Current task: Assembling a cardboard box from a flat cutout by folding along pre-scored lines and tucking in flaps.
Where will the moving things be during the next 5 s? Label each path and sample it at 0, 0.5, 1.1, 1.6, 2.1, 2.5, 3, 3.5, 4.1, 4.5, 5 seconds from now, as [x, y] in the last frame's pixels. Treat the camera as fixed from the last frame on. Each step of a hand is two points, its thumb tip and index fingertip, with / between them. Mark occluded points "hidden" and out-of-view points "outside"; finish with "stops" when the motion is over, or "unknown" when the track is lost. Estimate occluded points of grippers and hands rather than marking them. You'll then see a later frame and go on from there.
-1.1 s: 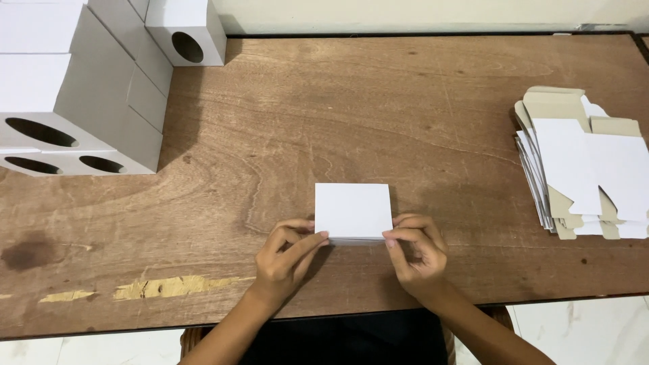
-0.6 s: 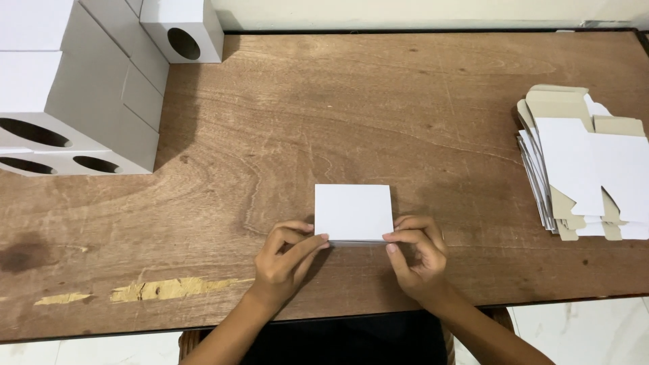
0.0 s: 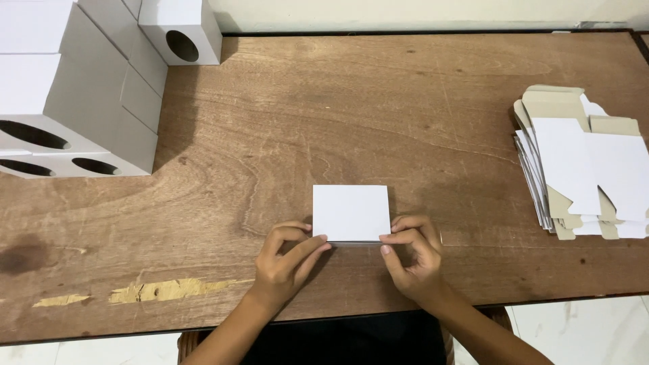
white cardboard box with round window: [351, 215] [351, 214] [350, 215] [352, 215] [348, 215] [348, 215] [354, 224] [353, 217] [342, 223] [308, 206] [242, 102]
left hand: [328, 246]/[323, 237] [326, 241]/[336, 233] [315, 244]/[330, 238] [315, 241]/[314, 232] [316, 243]/[302, 225] [326, 252]/[324, 225] [307, 230]/[302, 215] [317, 244]/[313, 205] [304, 235]/[305, 199] [270, 207]/[270, 171] [187, 80]/[210, 66]
right hand: [385, 241]/[384, 239] [383, 240]/[384, 240] [376, 247]/[402, 198] [368, 248]/[402, 190] [392, 248]/[400, 200] [390, 237]/[381, 214] [382, 241]/[401, 198] [373, 245]/[393, 191] [367, 246]/[382, 191] [329, 222]/[348, 179] [242, 99]/[276, 81]

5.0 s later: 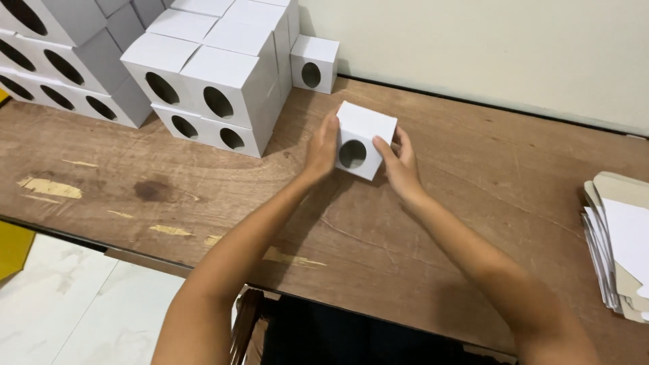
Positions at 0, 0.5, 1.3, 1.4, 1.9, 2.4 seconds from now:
white cardboard box with round window: [363, 140] [318, 97] [292, 85] stops
left hand: [333, 116]/[342, 106] [301, 93]/[290, 102] [309, 94]/[267, 98] [311, 96]/[264, 96] [315, 98]/[270, 97] [311, 93]/[269, 96]
right hand: [369, 138]/[391, 127] [320, 90]/[346, 87] [310, 84]/[327, 72] [312, 86]/[327, 74] [315, 85]/[322, 72] [315, 88]/[318, 73]

